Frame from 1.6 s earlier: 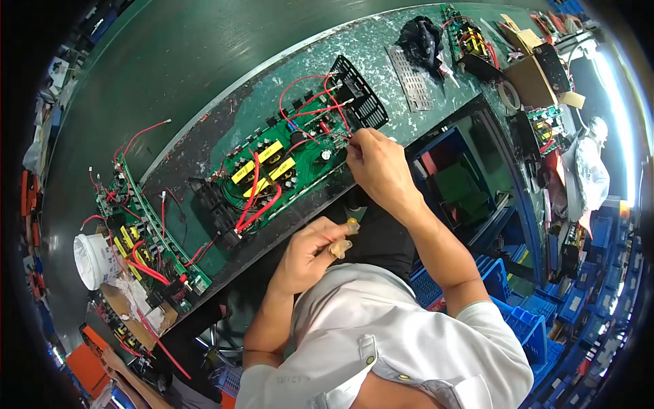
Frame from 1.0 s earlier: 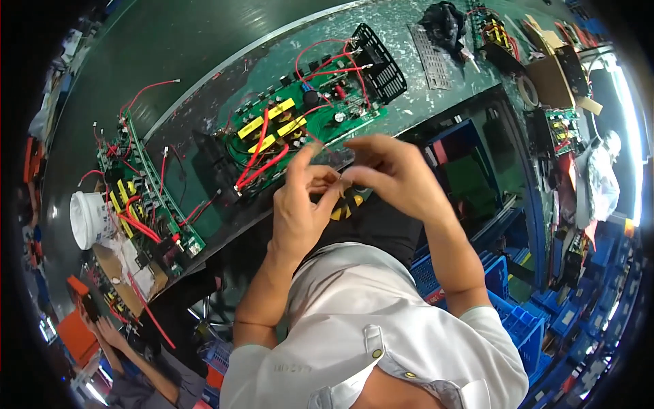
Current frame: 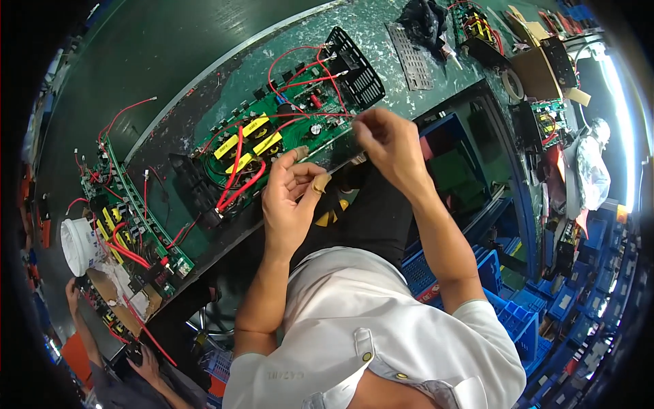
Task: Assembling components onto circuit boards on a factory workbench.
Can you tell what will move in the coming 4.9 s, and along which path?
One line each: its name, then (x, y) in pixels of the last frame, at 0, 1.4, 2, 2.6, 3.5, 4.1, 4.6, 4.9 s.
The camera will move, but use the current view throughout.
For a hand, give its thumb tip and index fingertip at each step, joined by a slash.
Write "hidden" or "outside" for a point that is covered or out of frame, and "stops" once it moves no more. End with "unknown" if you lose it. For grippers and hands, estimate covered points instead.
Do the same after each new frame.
glue tube wrapped in dark cloth: (425, 26) (425, 26) (454, 47) (415, 125) (394, 131) (391, 134) (476, 16) (428, 21)
left hand: (323, 180)/(304, 153) (315, 256)/(314, 243) (315, 246)/(314, 235) (324, 115)/(330, 105) (324, 113)/(323, 104) (326, 112)/(324, 103) (303, 258)/(309, 239) (302, 260)/(299, 250)
right hand: (354, 129)/(356, 125) (438, 18)/(450, 16) (454, 55)/(452, 61) (394, 129)/(391, 124) (377, 139)/(370, 130) (373, 140)/(368, 132) (472, 34)/(471, 34) (440, 24)/(452, 18)

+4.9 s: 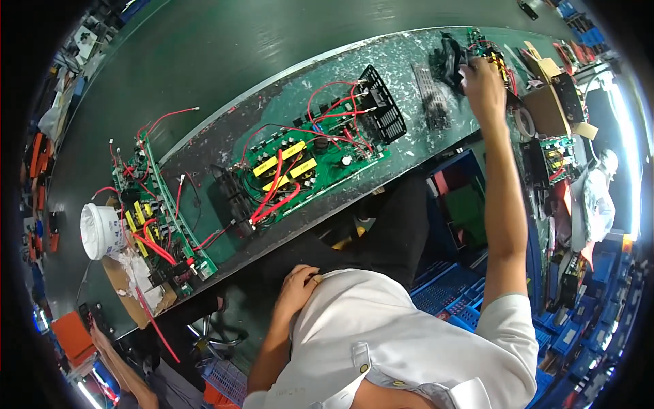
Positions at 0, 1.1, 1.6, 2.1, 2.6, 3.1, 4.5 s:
green circuit board with yellow transformers: (301, 164) (317, 154) (317, 159) (318, 165) (318, 161) (318, 164) (311, 156)
flat slotted metal plate: (429, 95) (292, 118) (294, 122) (299, 127) (280, 131) (275, 149) (317, 186)
left hand: (319, 279)/(316, 270) (322, 178)/(310, 145) unknown
right hand: (462, 66)/(473, 60) (313, 108)/(308, 108) (319, 110)/(305, 110) (327, 114)/(310, 114) (309, 116)/(288, 117) (315, 136)/(285, 133) (337, 178)/(340, 165)

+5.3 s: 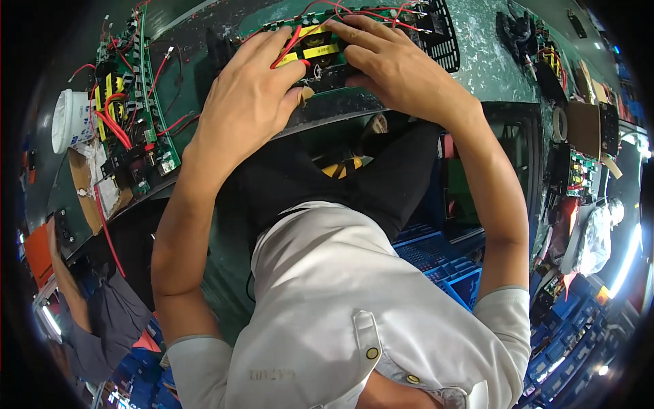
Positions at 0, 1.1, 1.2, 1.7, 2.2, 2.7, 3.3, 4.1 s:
green circuit board with yellow transformers: (329, 49) (329, 46) (331, 42) (323, 52) (323, 52) (322, 48) (330, 18) outside
flat slotted metal plate: (327, 82) (327, 72) (325, 69) (458, 13) (496, 40) (500, 56) stops
left hand: (296, 89)/(294, 68) (295, 80)/(290, 60) (297, 79)/(292, 57) (272, 200)/(278, 183) (306, 202)/(304, 182) (250, 59)/(209, 18) (236, 13)/outside unknown
right hand: (352, 76)/(360, 60) (346, 68)/(336, 48) (345, 66)/(337, 47) (474, 53)/(479, 43) (505, 47)/(516, 46) (463, 46)/(471, 35) (466, 52)/(468, 41) (467, 56)/(466, 46)

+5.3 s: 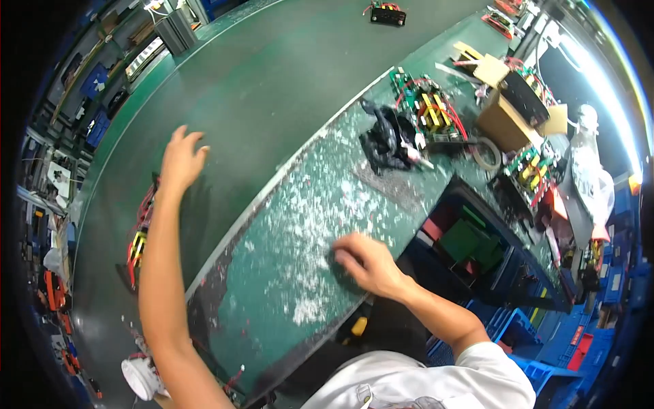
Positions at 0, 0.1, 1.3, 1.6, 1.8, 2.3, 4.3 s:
green circuit board with yellow transformers: (386, 14) (386, 14) (360, 15) (356, 16) (334, 22) (259, 292) (272, 304)
left hand: (202, 148)/(195, 135) (225, 131)/(218, 118) (243, 121)/(228, 120) (235, 127)/(221, 128) (216, 130)/(209, 131) (202, 340)/(191, 315) (165, 319)/(163, 279)
right hand: (346, 256)/(341, 244) (349, 269)/(341, 255) unknown

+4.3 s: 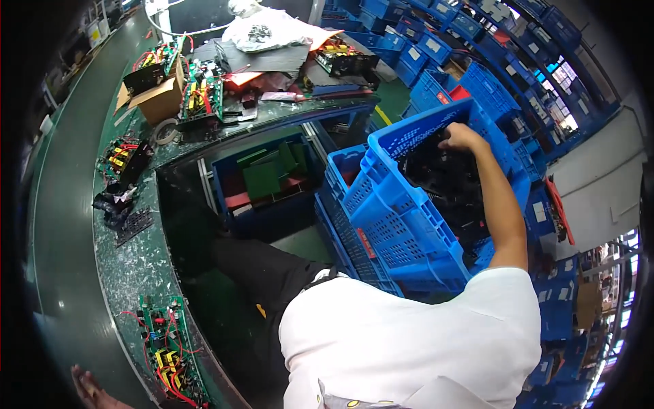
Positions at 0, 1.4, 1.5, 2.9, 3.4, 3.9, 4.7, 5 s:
black vented end panel: hidden (112, 313) (125, 324) (131, 287) (130, 301) (134, 292) (133, 283) (135, 286)
right hand: (440, 146)/(446, 140) (113, 295)/(83, 292) (122, 303)/(111, 293) (126, 284)/(126, 290) (126, 289)/(130, 309) (131, 290)/(132, 298) (131, 291)/(125, 279) (132, 292)/(127, 287)

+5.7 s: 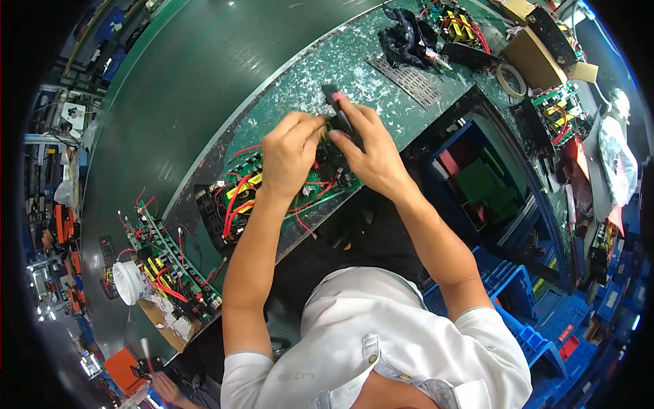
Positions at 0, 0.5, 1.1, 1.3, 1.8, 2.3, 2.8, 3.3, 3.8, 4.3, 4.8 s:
left hand: (320, 128)/(321, 119) (344, 139)/(337, 115) (356, 152)/(344, 123) (256, 147)/(257, 134) (345, 157)/(359, 140) (241, 150)/(238, 139) (359, 313)/(368, 294) (385, 286)/(387, 265) (378, 198)/(384, 167) (239, 151)/(235, 139) (245, 137)/(243, 127)
right hand: (334, 135)/(341, 96) (341, 120)/(345, 101) (349, 117)/(349, 108) (338, 123)/(342, 111) (339, 120)/(347, 106) (337, 125)/(342, 112) (338, 124)/(343, 113) (343, 122)/(345, 114) (340, 124)/(347, 111) (335, 123)/(340, 113) (338, 125)/(340, 116)

